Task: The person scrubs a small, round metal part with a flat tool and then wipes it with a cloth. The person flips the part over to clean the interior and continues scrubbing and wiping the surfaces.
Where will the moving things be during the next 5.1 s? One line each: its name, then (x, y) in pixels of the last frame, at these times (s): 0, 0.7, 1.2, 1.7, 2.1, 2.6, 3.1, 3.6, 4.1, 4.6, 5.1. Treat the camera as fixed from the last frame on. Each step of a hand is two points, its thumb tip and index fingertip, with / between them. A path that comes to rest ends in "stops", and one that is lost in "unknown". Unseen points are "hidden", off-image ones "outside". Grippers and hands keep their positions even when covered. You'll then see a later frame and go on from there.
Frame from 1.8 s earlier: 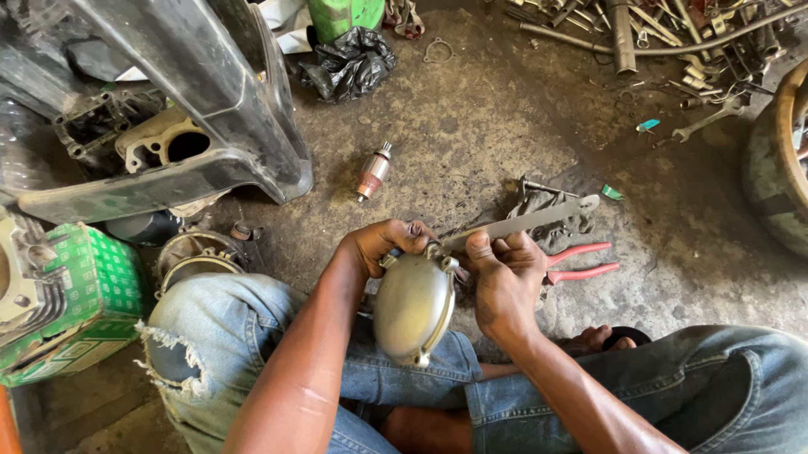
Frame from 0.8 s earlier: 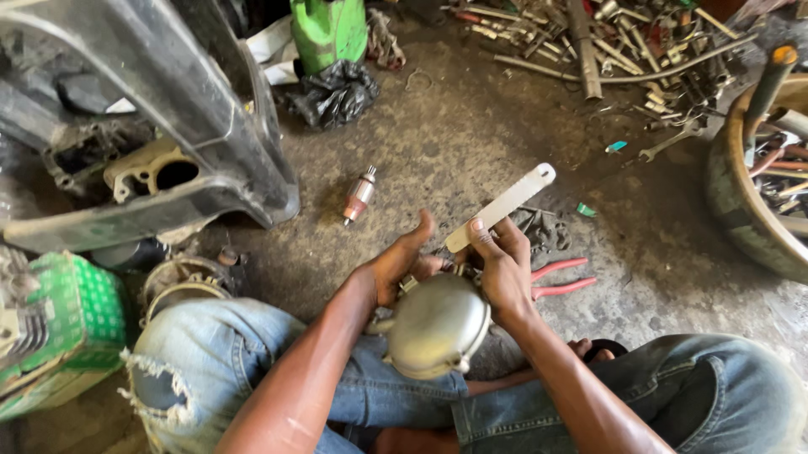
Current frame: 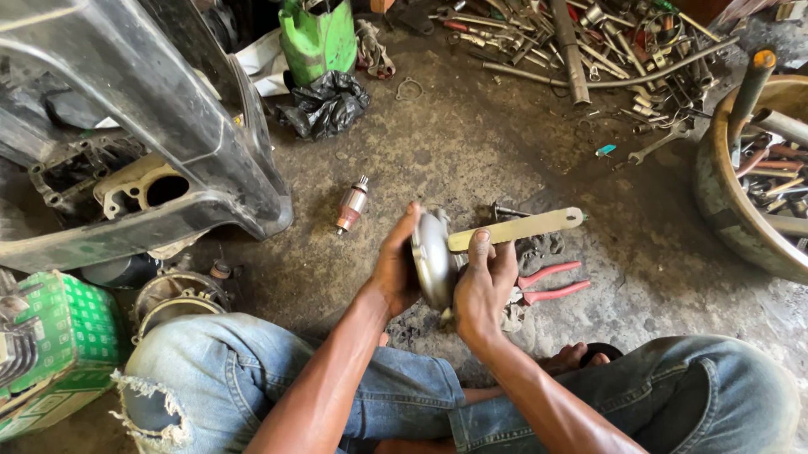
round silver metal cover: (433, 260) (430, 272) (414, 261) (401, 244) (377, 225) (372, 227) (368, 230) (365, 232) (376, 235) (374, 236) (365, 235)
flat hacksaw blade scraper: (515, 230) (500, 212) (482, 222) (487, 223) (470, 294) (448, 296) (473, 271) (469, 274) (467, 274) (440, 293) (465, 284)
left hand: (409, 205)/(447, 217) (393, 217)/(449, 250) (376, 210)/(443, 243) (352, 200)/(430, 217) (323, 207)/(375, 196) (352, 219)/(360, 198) (341, 222)/(365, 205) (338, 221)/(367, 204) (323, 221)/(371, 203) (332, 221)/(374, 207) (321, 220)/(357, 200)
right hand: (483, 230)/(478, 233) (472, 217)/(464, 222) (447, 235)/(443, 235) (451, 236)/(447, 230) (425, 271)/(432, 283) (425, 265)/(438, 276) (429, 259)/(431, 265) (427, 260)/(433, 265) (423, 263)/(431, 275) (412, 269)/(419, 276) (419, 267)/(429, 282)

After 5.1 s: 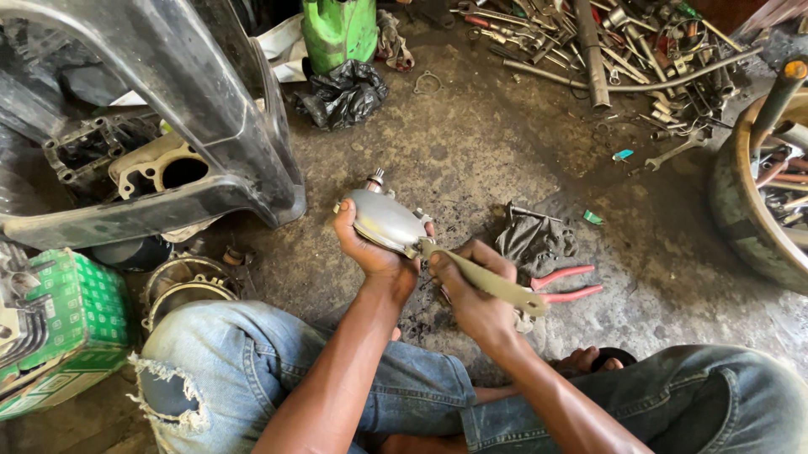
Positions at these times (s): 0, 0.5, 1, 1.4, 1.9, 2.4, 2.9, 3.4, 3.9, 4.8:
round silver metal cover: (386, 223) (393, 229) (403, 227) (426, 237) (395, 226) (396, 230) stops
flat hacksaw blade scraper: (485, 277) (446, 291) (517, 263) (508, 257) (479, 288) (474, 292) (498, 290) (469, 299) (477, 292) (475, 303)
left hand: (345, 205)/(379, 187) (347, 207)/(396, 202) (357, 190)/(413, 195) (390, 186)/(451, 206) (338, 210)/(387, 192) (339, 210)/(412, 205) (342, 204)/(406, 202) (343, 211)/(415, 210) stops
right hand: (440, 258)/(449, 273) (429, 267)/(430, 278) (463, 253)/(468, 250) (455, 253)/(457, 252) (434, 262)/(440, 256) (429, 267)/(434, 270) (452, 263)/(459, 259) (424, 267)/(430, 258) (433, 266)/(439, 260) (433, 267)/(440, 263)

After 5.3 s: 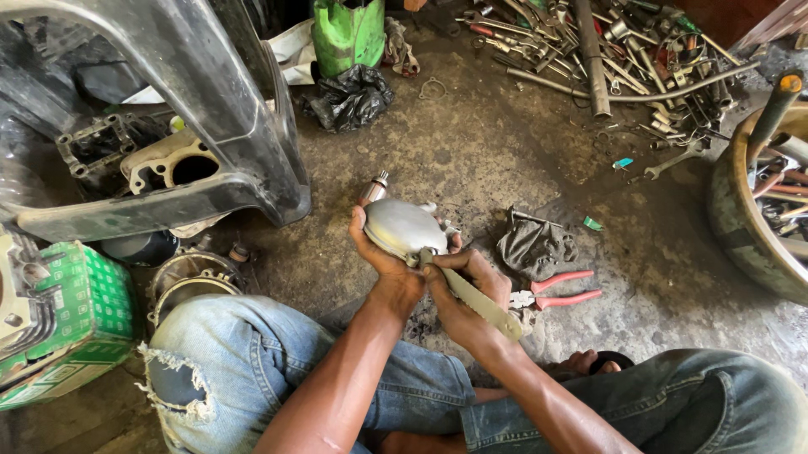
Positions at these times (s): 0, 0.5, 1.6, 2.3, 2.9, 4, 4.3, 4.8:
round silver metal cover: (405, 230) (409, 234) (408, 228) (405, 225) (407, 231) (416, 231) (436, 244) (433, 246)
flat hacksaw blade scraper: (472, 295) (443, 316) (490, 274) (488, 287) (481, 291) (526, 269) (519, 266) (520, 248)
left hand: (349, 210)/(420, 207) (362, 204)/(421, 207) (355, 207)/(425, 207) (355, 197)/(415, 198) (352, 214)/(406, 204) (374, 187)/(431, 205) (416, 187)/(463, 229) (424, 191)/(444, 218)
right hand: (433, 270)/(443, 265) (430, 278)/(428, 279) (442, 258)/(446, 252) (444, 268)/(447, 261) (434, 268)/(445, 259) (472, 254)/(479, 236) (465, 261)/(469, 238) (471, 258)/(474, 248)

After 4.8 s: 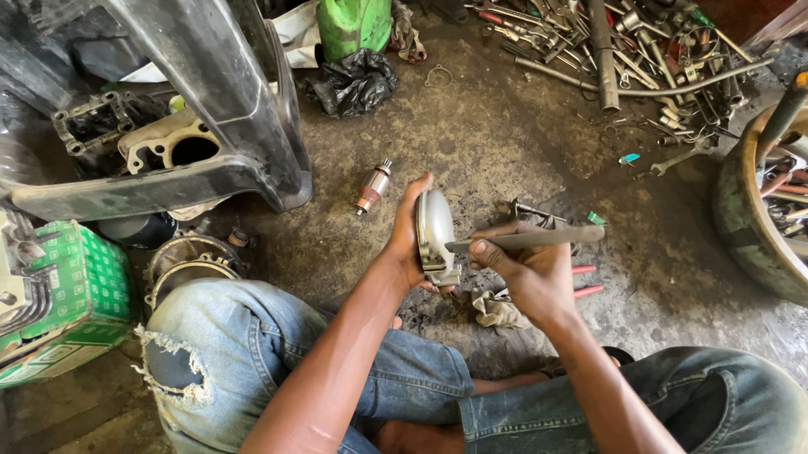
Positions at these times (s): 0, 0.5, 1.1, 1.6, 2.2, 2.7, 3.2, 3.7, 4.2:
round silver metal cover: (436, 236) (431, 234) (435, 223) (435, 219) (436, 218) (439, 219) (437, 219) (424, 206) (403, 207)
flat hacksaw blade scraper: (525, 240) (477, 293) (521, 218) (467, 263) (477, 262) (471, 264) (472, 272) (505, 222) (525, 219)
left hand: (429, 180)/(447, 208) (414, 174)/(441, 207) (432, 175)/(446, 198) (447, 185)/(441, 189) (446, 190)/(441, 191) (456, 195)/(446, 189) (439, 180)/(449, 195) (422, 178)/(416, 165) (395, 184)/(386, 168)
right hand: (475, 248)/(478, 238) (468, 295)/(452, 263) (485, 239)/(482, 228) (470, 264)/(452, 257) (475, 265)/(454, 256) (472, 265)/(453, 262) (459, 287)/(440, 291) (469, 237)/(465, 231) (489, 228)/(481, 221)

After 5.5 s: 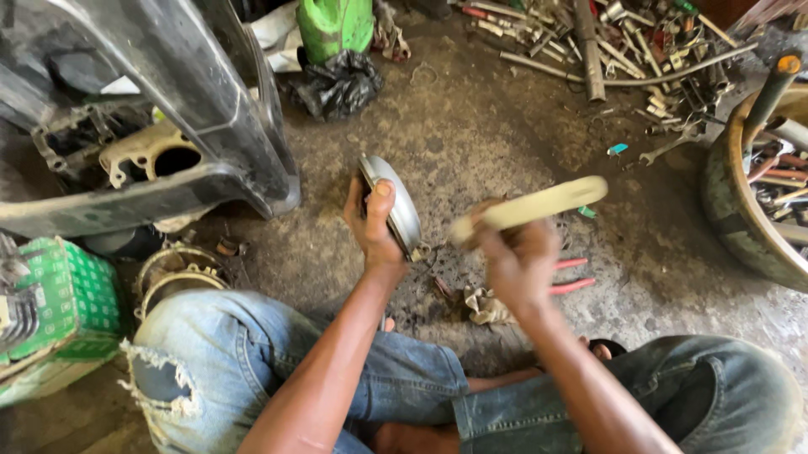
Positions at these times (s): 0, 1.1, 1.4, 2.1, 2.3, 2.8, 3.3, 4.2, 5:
round silver metal cover: (393, 207) (398, 225) (398, 224) (394, 223) (393, 223) (397, 226) (404, 230) stops
flat hacksaw blade scraper: (529, 209) (493, 275) (476, 285) (472, 281) (473, 279) (473, 285) (462, 292) (474, 279) (479, 284)
left hand: (379, 187)/(358, 173) (335, 210)/(405, 198) (335, 209)/(408, 198) (335, 201)/(396, 193) (334, 202)/(393, 192) (339, 206)/(398, 199) (351, 206)/(399, 203) (353, 203)/(409, 203) (365, 193)/(414, 200)
right hand: (482, 217)/(476, 208) (448, 246)/(454, 250) (433, 254)/(444, 256) (429, 250)/(439, 256) (428, 252)/(439, 257) (430, 255)/(446, 260) (425, 257)/(436, 261) (431, 249)/(445, 255) (442, 246)/(452, 253)

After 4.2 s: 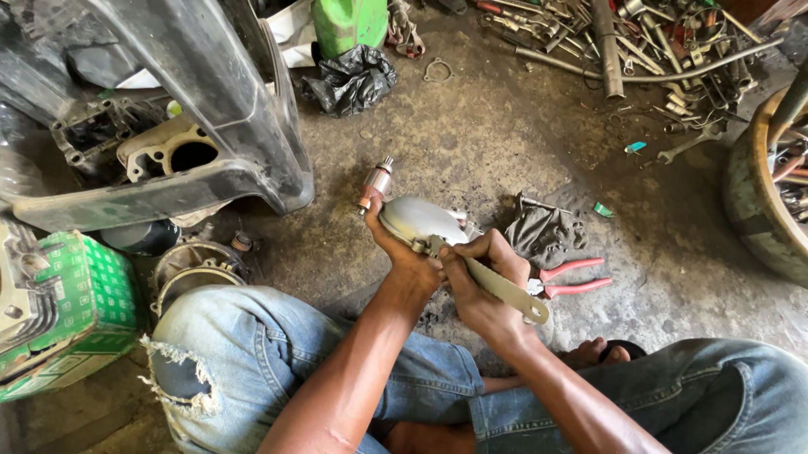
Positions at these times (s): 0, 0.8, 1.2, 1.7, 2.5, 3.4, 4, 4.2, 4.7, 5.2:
round silver metal cover: (423, 226) (423, 226) (442, 231) (441, 243) (435, 237) (437, 239) (436, 235) (437, 237) (440, 241) (439, 234)
flat hacksaw blade scraper: (491, 280) (497, 285) (533, 249) (483, 286) (459, 305) (500, 302) (460, 296) (535, 238) (456, 224) (490, 218)
left hand: (368, 201)/(424, 202) (381, 190)/(429, 199) (401, 181)/(466, 202) (431, 187)/(457, 223) (419, 188)/(439, 213) (421, 188)/(443, 220) (425, 194)/(451, 217) (427, 179)/(444, 212) (440, 184)/(472, 208) (425, 180)/(449, 208)
right hand: (448, 249)/(461, 255) (459, 246)/(470, 253) (481, 244)/(486, 229) (472, 291)/(453, 262) (473, 285)/(440, 273) (469, 281)/(463, 268) (462, 277)/(447, 269) (481, 246)/(474, 250) (452, 261)/(450, 252) (452, 244)/(457, 237)

